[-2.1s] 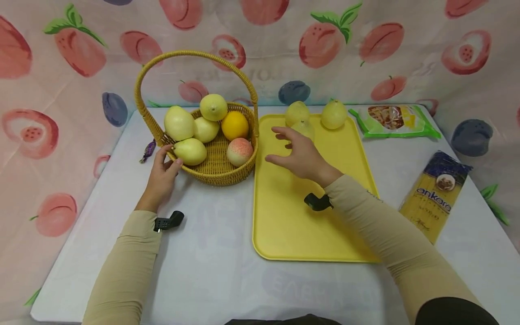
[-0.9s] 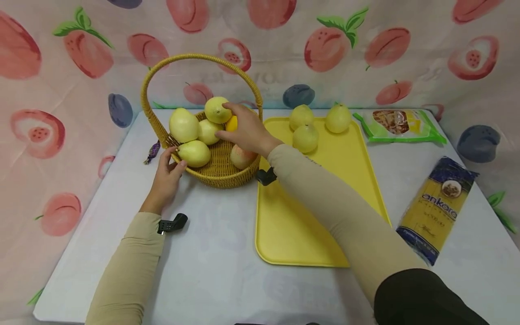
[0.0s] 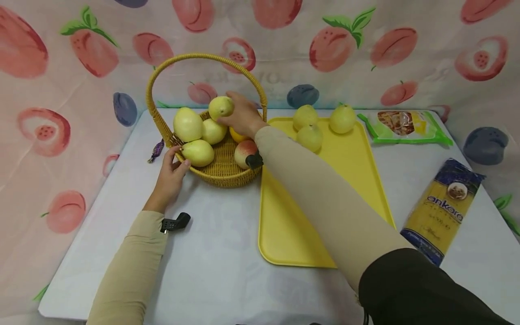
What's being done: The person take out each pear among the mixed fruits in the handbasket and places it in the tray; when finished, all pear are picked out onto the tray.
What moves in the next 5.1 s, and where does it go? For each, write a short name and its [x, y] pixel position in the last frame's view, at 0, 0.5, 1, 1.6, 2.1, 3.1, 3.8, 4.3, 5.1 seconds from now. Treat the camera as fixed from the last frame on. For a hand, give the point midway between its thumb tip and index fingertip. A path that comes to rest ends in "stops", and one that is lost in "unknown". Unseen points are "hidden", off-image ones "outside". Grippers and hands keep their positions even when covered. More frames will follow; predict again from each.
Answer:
yellow-green pear: [221, 109] [221, 109] [221, 109] [212, 111] [212, 122] [272, 154] [336, 153] [352, 144] [350, 140]
right hand: [223, 106] [221, 107] [223, 106] [214, 108] [214, 118] [276, 150] [336, 147] [352, 136] [353, 131]

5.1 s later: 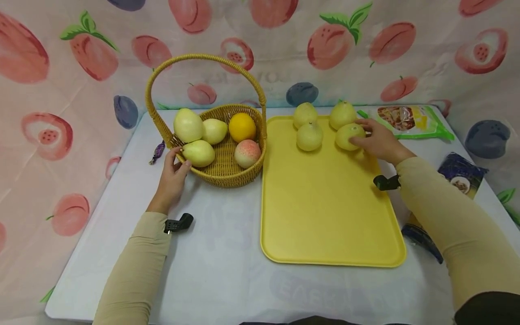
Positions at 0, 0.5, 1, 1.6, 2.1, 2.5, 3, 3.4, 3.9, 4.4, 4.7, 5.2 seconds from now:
right hand: [353, 128] [354, 130] [355, 130] [357, 129] [357, 117] [323, 123] [252, 141] [222, 143] [208, 150] [202, 153] stops

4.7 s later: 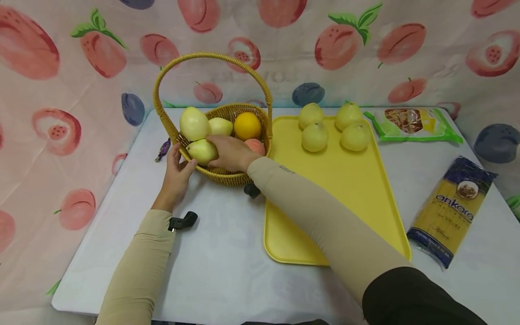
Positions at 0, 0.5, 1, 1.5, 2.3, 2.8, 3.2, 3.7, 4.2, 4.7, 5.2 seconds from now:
yellow-green pear: [202, 152] [204, 153] [208, 156] [209, 158] [219, 153] [230, 148] [244, 151] [276, 154] [311, 158] [339, 162] [350, 165]
right hand: [209, 151] [210, 151] [210, 155] [211, 156] [219, 152] [229, 145] [244, 147] [276, 150] [311, 154] [340, 158] [352, 159]

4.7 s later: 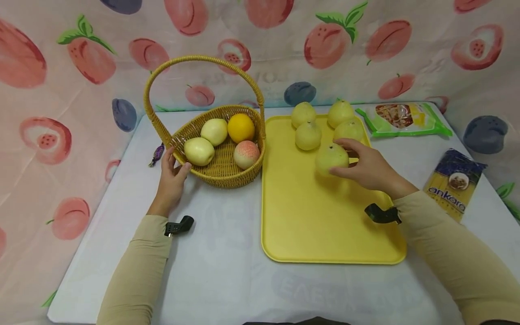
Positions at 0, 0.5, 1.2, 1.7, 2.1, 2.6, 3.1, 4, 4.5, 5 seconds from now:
yellow-green pear: [331, 160] [343, 163] [351, 161] [354, 155] [355, 155] [363, 154] [362, 154] stops
right hand: [332, 155] [344, 156] [353, 154] [356, 150] [357, 149] [364, 148] [364, 147] [367, 145] [353, 131] [292, 141]

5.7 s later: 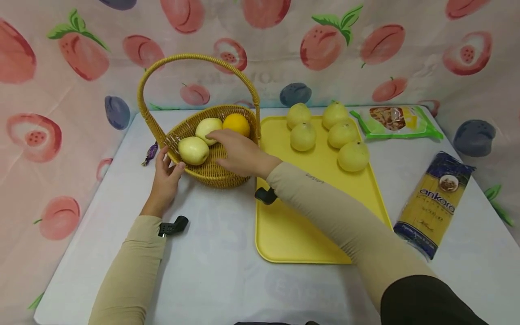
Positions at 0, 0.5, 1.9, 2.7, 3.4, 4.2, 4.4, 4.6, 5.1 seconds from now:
pale yellow pear: [193, 150] [190, 150] [192, 152] [193, 152] [195, 155] [200, 161] [204, 161] [206, 159] [216, 153]
right hand: [211, 148] [191, 154] [196, 150] [196, 150] [196, 150] [201, 160] [204, 159] [206, 156] [215, 149]

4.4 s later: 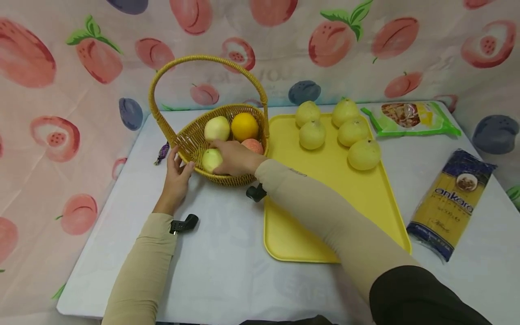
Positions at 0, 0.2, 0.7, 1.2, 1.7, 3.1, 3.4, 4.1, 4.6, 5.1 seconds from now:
pale yellow pear: [213, 160] [215, 158] [225, 152] [248, 152] [284, 153] [318, 160] [318, 159] stops
right hand: [212, 158] [215, 155] [223, 148] [247, 149] [284, 151] [319, 156] [319, 154] stops

